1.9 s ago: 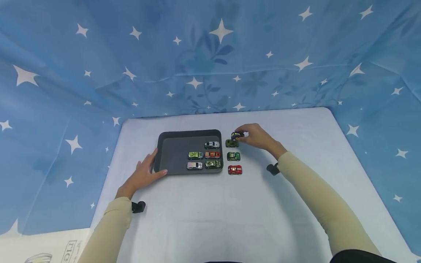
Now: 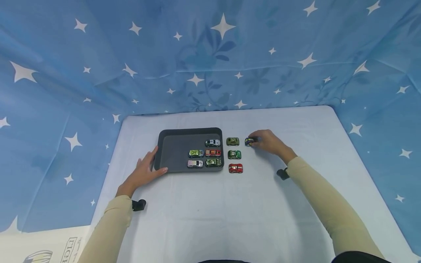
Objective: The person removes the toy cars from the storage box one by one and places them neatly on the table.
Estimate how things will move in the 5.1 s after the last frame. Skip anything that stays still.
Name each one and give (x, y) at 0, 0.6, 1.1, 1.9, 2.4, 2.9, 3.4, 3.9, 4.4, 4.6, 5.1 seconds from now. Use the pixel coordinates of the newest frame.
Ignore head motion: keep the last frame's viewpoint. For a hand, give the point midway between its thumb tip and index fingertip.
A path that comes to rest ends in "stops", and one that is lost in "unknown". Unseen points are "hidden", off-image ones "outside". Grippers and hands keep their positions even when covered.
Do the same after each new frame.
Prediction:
right hand: (254, 142) (254, 142) (253, 139) (240, 128) (225, 127) (211, 129) (200, 133) (194, 136) (189, 143) (191, 145) (192, 149)

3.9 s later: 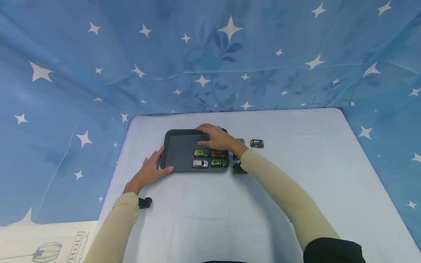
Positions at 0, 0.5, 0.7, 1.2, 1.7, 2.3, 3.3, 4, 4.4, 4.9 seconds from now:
lime green toy car: (201, 153) (201, 153) (201, 153) (199, 153) (199, 152) (199, 153) (200, 147) (213, 140) (224, 138) (237, 139)
right hand: (199, 136) (195, 143) (197, 145) (198, 149) (199, 153) (199, 153) (201, 149) (213, 142) (224, 140) (237, 142)

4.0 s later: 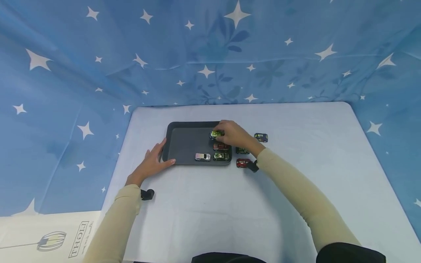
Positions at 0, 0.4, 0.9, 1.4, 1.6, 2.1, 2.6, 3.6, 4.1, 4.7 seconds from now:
lime green toy car: (217, 134) (228, 132) (241, 133) (250, 139) (255, 141) (262, 147) stops
right hand: (217, 135) (228, 134) (241, 136) (251, 141) (255, 143) (265, 148) (266, 150) (264, 150) (265, 147) (263, 136)

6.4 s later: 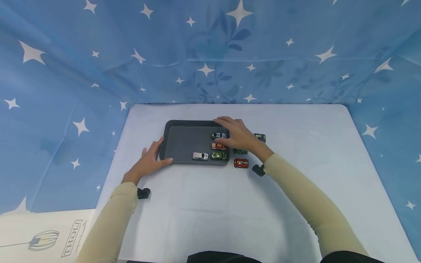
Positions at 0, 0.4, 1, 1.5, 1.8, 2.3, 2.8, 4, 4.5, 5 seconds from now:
white and silver toy car: (200, 156) (200, 156) (200, 156) (200, 156) (198, 155) (198, 155) (198, 155) (203, 151) (212, 148) (225, 142)
right hand: (217, 131) (207, 134) (197, 143) (196, 148) (197, 151) (197, 155) (198, 156) (203, 152) (213, 149) (226, 143)

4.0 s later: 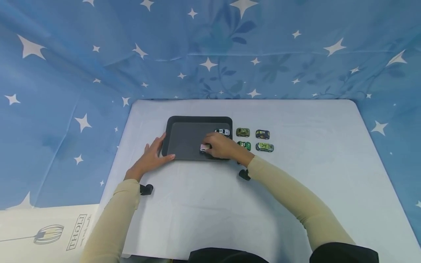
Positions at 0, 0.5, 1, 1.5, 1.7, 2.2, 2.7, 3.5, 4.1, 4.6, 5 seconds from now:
white and silver toy car: (206, 148) (215, 145) (228, 139) (245, 135) (251, 136) (258, 144) (265, 150) (264, 160) (265, 162) stops
right hand: (206, 149) (216, 146) (229, 140) (246, 137) (252, 137) (260, 145) (266, 153) (267, 160) (267, 163) stops

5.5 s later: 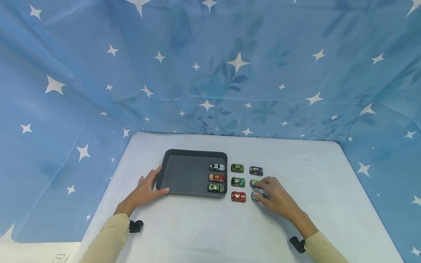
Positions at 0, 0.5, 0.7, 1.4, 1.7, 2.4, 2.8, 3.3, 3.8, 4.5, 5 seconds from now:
right hand: (258, 191) (251, 178) (246, 174) (230, 164) (221, 161) (215, 159) (214, 162) (214, 166) (216, 168) (213, 166) (215, 164)

